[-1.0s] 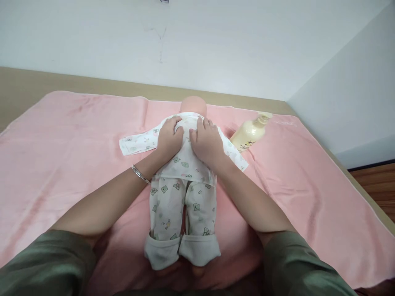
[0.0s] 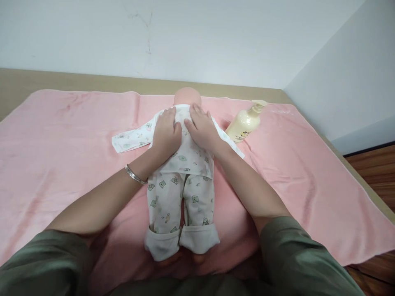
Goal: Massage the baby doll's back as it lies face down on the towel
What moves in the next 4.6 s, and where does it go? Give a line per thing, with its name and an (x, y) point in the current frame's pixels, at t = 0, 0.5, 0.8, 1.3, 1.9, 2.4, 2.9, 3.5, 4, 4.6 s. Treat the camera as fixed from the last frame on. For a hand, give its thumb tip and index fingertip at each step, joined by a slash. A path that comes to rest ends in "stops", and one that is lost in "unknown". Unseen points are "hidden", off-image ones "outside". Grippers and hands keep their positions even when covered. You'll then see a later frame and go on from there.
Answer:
left hand: (178, 124)/(177, 108) (178, 123)/(180, 113) (179, 122)/(178, 112) (183, 126)/(187, 117) (181, 124)/(185, 122) (179, 121)/(174, 112) (179, 120)/(177, 112) stops
right hand: (186, 119)/(189, 105) (186, 124)/(190, 114) (187, 125)/(192, 116) (190, 119)/(193, 114) (187, 120)/(196, 118) (186, 118)/(194, 113) (187, 118)/(192, 114) stops

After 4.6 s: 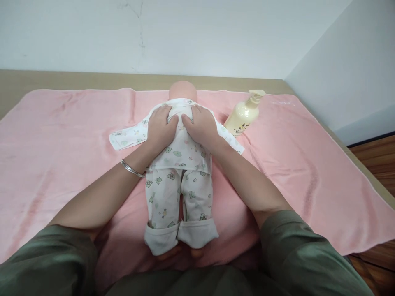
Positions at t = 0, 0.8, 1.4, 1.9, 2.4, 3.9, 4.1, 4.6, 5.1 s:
right hand: (182, 113)/(188, 110) (182, 119)/(187, 108) (177, 127)/(182, 109) (184, 118)/(187, 104) (184, 116)/(181, 110) (185, 117)/(189, 108) (185, 118)/(185, 118) (182, 122)/(185, 109) (182, 118)/(184, 103)

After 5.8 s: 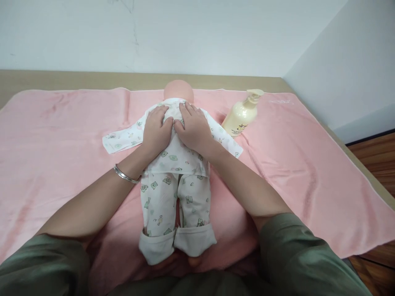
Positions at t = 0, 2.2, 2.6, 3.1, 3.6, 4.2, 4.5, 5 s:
right hand: (177, 120)/(179, 103) (182, 119)/(182, 120) (183, 114)/(183, 111) (182, 117)/(180, 119) (179, 119)/(182, 120) (176, 123)/(183, 116) (178, 116)/(181, 110) (180, 119)/(175, 107)

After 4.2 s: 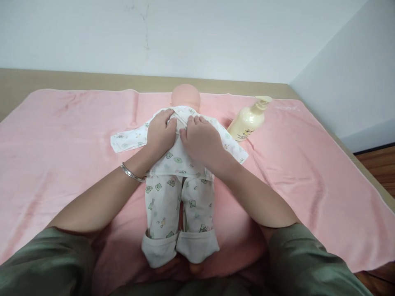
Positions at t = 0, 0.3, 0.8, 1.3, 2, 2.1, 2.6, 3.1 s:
left hand: (173, 119)/(178, 114) (176, 121)/(178, 113) (175, 120)/(178, 112) (174, 121)/(179, 112) (174, 121)/(178, 112) (173, 121)/(178, 111) (167, 114)/(172, 108) (217, 84)/(238, 97)
right hand: (183, 126)/(189, 119) (184, 119)/(188, 113) (187, 122)/(182, 110) (194, 120)/(185, 109) (189, 121)/(182, 106) (189, 122)/(182, 108) (309, 61)/(312, 16) (237, 82)/(239, 72)

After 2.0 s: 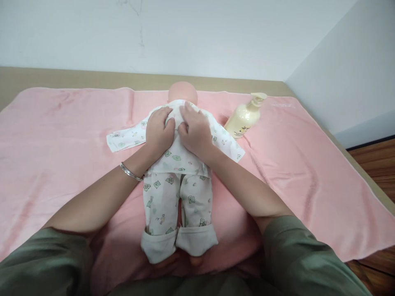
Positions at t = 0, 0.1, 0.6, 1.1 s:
left hand: (171, 119)/(176, 109) (171, 119)/(175, 109) (165, 111)/(170, 106) (214, 81)/(235, 94)
right hand: (186, 119)/(179, 103) (186, 120)/(180, 106) (303, 57)/(306, 13) (233, 79)/(235, 69)

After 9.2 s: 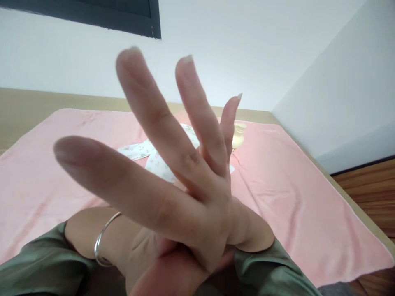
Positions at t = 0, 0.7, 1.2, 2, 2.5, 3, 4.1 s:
baby doll in white patterned pajamas: (170, 169) (170, 169) (170, 169) (179, 179) stops

